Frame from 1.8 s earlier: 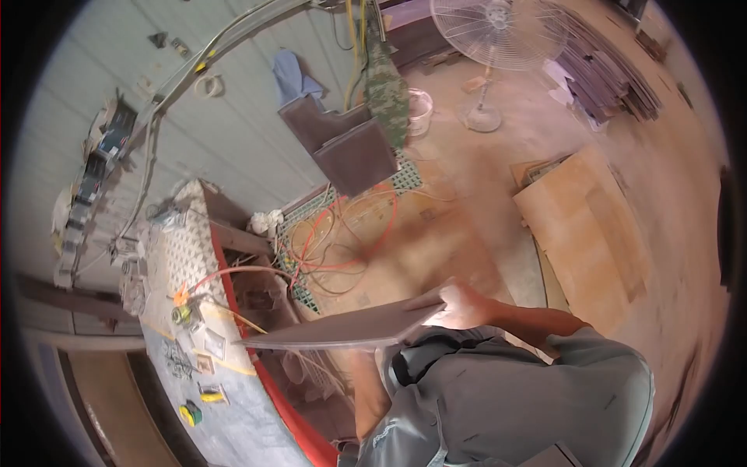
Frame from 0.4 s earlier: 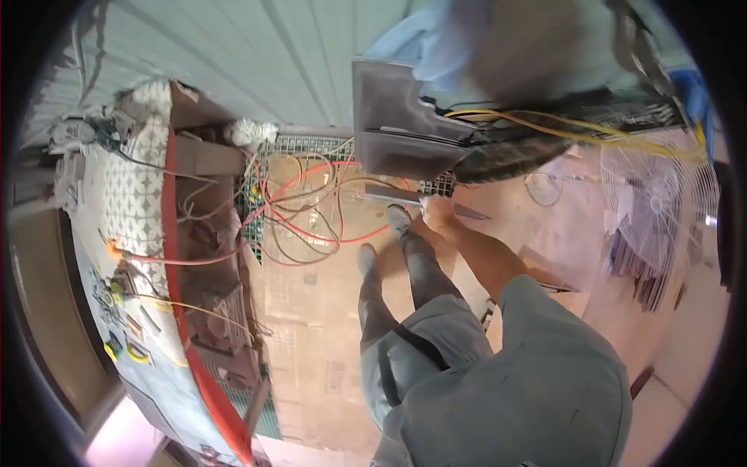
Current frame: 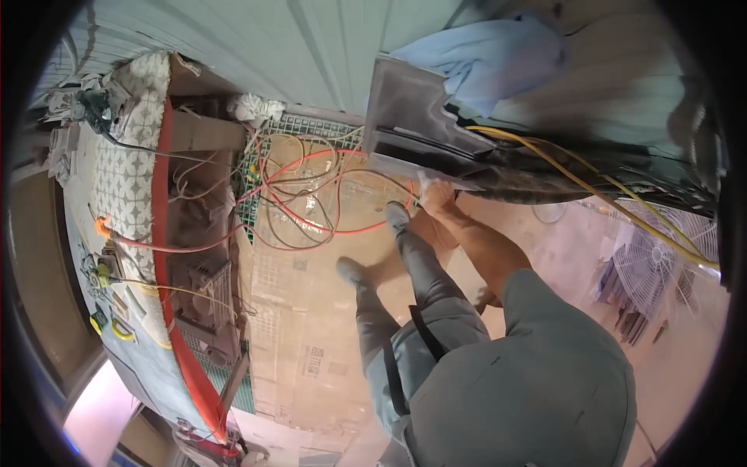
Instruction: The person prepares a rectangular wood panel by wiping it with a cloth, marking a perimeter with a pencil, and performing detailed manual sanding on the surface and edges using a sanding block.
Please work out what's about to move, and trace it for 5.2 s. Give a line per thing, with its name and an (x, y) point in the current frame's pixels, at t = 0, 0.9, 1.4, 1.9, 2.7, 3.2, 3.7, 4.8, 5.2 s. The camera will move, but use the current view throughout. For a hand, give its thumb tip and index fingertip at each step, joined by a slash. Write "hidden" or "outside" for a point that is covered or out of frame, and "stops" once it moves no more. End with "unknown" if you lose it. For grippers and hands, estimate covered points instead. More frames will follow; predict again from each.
rectangular brown wood panel with framed side: hidden (133, 391) (133, 391) (133, 391) (128, 381) (156, 387) (176, 378) stops
left hand: (324, 410)/(331, 411) (363, 399)/(365, 397) (313, 404)/(314, 401) (191, 419)/(191, 412) (138, 388)/(139, 383) (175, 398)/(177, 393) (198, 397)/(205, 389) (213, 403)/(219, 402) (244, 412)/(248, 410)
right hand: (425, 188)/(423, 178) (327, 289)/(336, 294) (229, 349)/(236, 347) (176, 369)/(180, 368) (174, 377)/(184, 368) (155, 374)/(160, 359) (153, 317)/(141, 302) (141, 307)/(137, 291) (120, 243)/(115, 234)

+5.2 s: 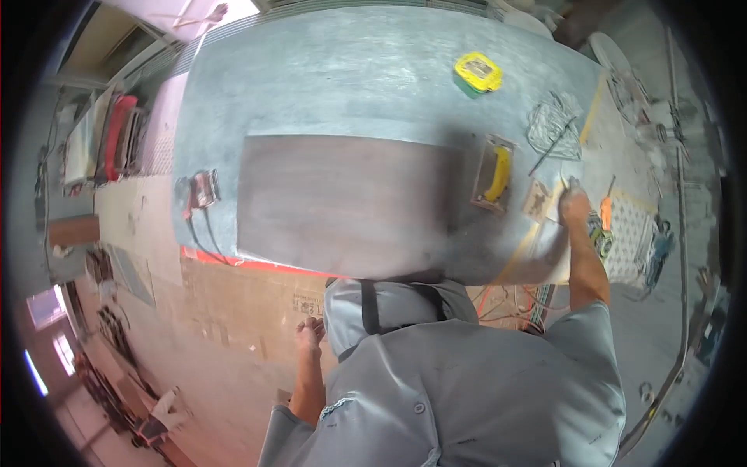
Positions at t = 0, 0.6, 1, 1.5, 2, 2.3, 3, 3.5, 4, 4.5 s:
square gray-white sanding sponge: (560, 198) (439, 260) (474, 278) (293, 254) (435, 261) (246, 222) (286, 188) (246, 160) (348, 152) (443, 195)
left hand: (307, 312)/(313, 317) (398, 254)/(385, 243) (269, 245)/(260, 234) (234, 235)/(241, 224) (246, 242)/(247, 229) (228, 230)/(240, 225) (245, 222)/(231, 205) (252, 223)/(233, 204) (252, 224)/(235, 206) (243, 221)/(231, 204)
right hand: (569, 194)/(574, 182) (434, 278)/(434, 264) (433, 294)/(445, 268) (290, 257)/(292, 236) (388, 253)/(407, 237) (247, 233)/(240, 207) (281, 196)/(288, 168) (241, 178)/(244, 154) (323, 155)/(339, 129) (402, 185)/(429, 174)

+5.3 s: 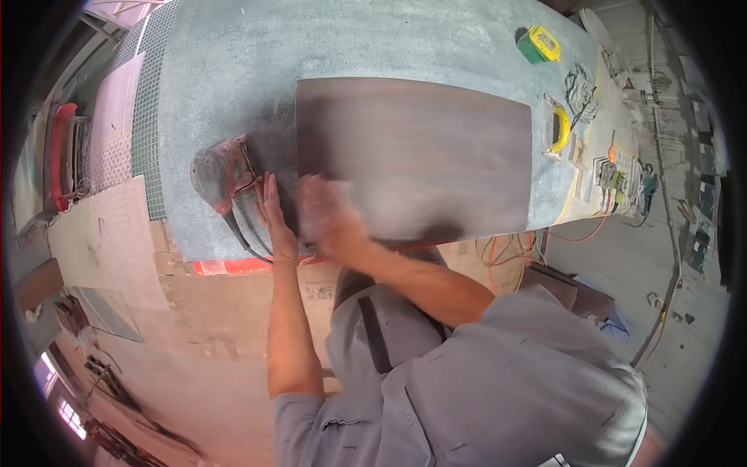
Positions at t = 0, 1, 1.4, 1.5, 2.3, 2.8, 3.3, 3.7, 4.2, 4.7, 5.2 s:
square gray-white sanding sponge: (324, 208) (515, 211) (431, 215) (507, 199) (548, 180) (569, 171) (569, 171) hidden hidden hidden hidden
striped gray cloth: (580, 93) (580, 93) (580, 93) (580, 93) (580, 93) (580, 93) (480, 171) (319, 207) (324, 173) (372, 339) (357, 310)
thin dark pencil-like brush: (580, 110) (580, 110) (580, 110) (580, 110) (590, 86) (595, 75) (560, 113) (462, 182) (420, 151) (360, 184) (357, 188)
left hand: (272, 202)/(272, 174) (299, 197)/(274, 176) (301, 197)/(265, 174) (298, 199)/(263, 175) (430, 218)/(402, 206) (434, 250)/(400, 256) (513, 173)/(496, 145) (341, 214)/(327, 211) (321, 178)/(313, 175) (347, 355)/(348, 335) (331, 320)/(331, 307)
right hand: (326, 221)/(317, 188) (495, 201)/(516, 188) (408, 221)/(415, 184) (477, 203)/(497, 175) (557, 112)/(558, 114) (571, 87)/(577, 85) (527, 176)/(523, 148) (473, 183)/(459, 185) (439, 162)/(426, 133) (361, 164)/(367, 169) (364, 161)/(348, 173)

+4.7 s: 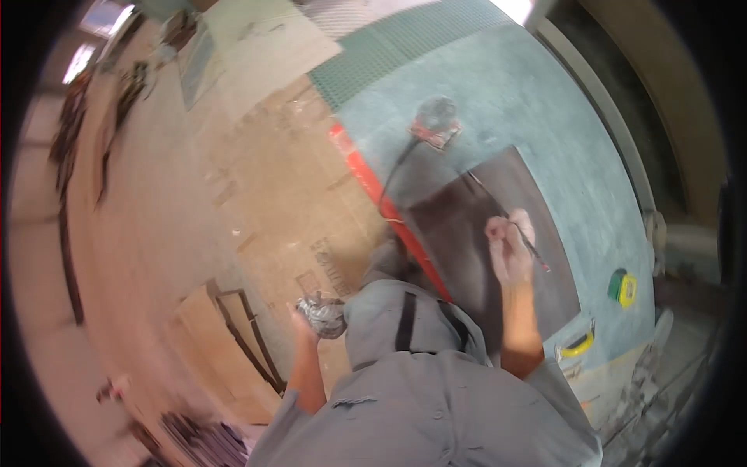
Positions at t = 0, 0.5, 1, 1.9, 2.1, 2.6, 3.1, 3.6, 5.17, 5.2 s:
striped gray cloth: (322, 315) (350, 287) (355, 292) (363, 292) (364, 292) (366, 291) (368, 292) (367, 294) (370, 281) (370, 280)
thin dark pencil-like brush: (510, 222) (478, 229) (480, 229) (478, 229) (480, 228) (470, 232) (467, 234) (470, 234) (462, 237) (461, 237)
left hand: (291, 301)/(311, 293) (327, 268)/(340, 263) (328, 278)/(348, 266) (341, 278)/(355, 270) (342, 277)/(356, 271) (343, 275)/(359, 269) (344, 276)/(359, 269) (344, 277)/(358, 270) (349, 263)/(356, 256) (353, 261)/(357, 254)
right hand: (510, 219)/(506, 225) (490, 225)/(473, 219) (468, 221)/(470, 219) (466, 221)/(468, 218) (467, 220)/(468, 217) (457, 226)/(458, 223) (453, 228)/(454, 224) (456, 227)/(457, 225) (452, 229)/(453, 227) (451, 229)/(451, 227)

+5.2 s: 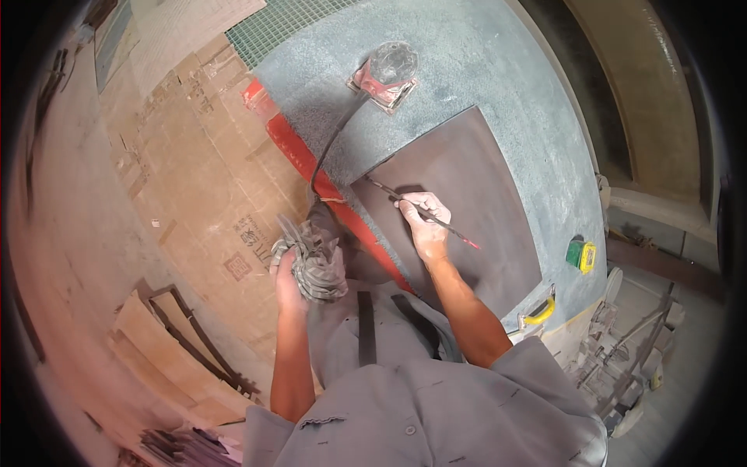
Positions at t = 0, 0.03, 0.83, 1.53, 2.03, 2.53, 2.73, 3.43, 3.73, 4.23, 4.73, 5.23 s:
rectangular brown wood panel with framed side: (453, 214) (453, 214) (453, 214) (453, 214) (453, 214) (453, 214) (453, 214) (453, 214) (453, 214) (487, 257) (537, 251) (476, 232)
striped gray cloth: (313, 264) (313, 262) (337, 187) (422, 125) (341, 172) (276, 230) (402, 234) (556, 349) (578, 319) (570, 309) stops
thin dark pencil-like brush: (421, 211) (421, 212) (463, 203) (461, 197) (467, 195) (449, 217) (439, 229) (548, 361) (569, 326) (552, 325) (561, 328) (561, 328)
left hand: (288, 250)/(294, 240) (291, 248)/(294, 238) (364, 178)/(361, 166) (447, 116)/(446, 114) (353, 172)/(359, 152) (267, 192)/(288, 201) (377, 202)/(407, 218) (371, 237)/(370, 247) (379, 240)/(378, 247) (450, 260)/(446, 266) (573, 188)/(549, 206) (418, 197)/(403, 157)
right hand: (408, 202)/(409, 198) (406, 202)/(407, 199) (447, 202)/(459, 186) (443, 201)/(457, 185) (448, 198)/(465, 184) (368, 231)/(397, 203) (373, 263)/(413, 239) (545, 348)/(558, 353) (565, 317)/(580, 319) (549, 325)/(566, 318) (546, 313)/(553, 308) (476, 310)/(482, 309)

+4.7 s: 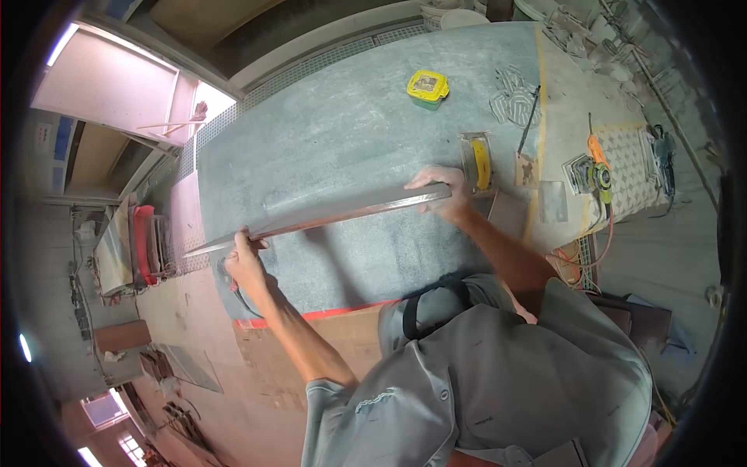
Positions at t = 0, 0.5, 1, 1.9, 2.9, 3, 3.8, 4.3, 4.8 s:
rectangular brown wood panel with framed side: (333, 214) (364, 222) (362, 223) (365, 236) stops
square gray-white sanding sponge: (508, 214) (508, 214) (508, 214) (508, 214) (508, 214) (508, 214) (508, 214) (508, 214) (471, 238)
left hand: (241, 227)/(259, 240) (316, 266)/(290, 265) (308, 274)/(279, 278) (374, 272)/(332, 248) (387, 276)/(377, 273) (400, 270)/(395, 268) (480, 256)/(478, 239) (411, 327)/(411, 322) (430, 273)/(418, 257)
right hand: (418, 199)/(417, 186) (448, 238)/(463, 224) (455, 240)/(462, 237) (521, 246)/(519, 249) (529, 194)/(535, 192) (528, 190)/(538, 184) (523, 211)/(524, 203) (512, 218)/(528, 196) (470, 229)/(469, 217)

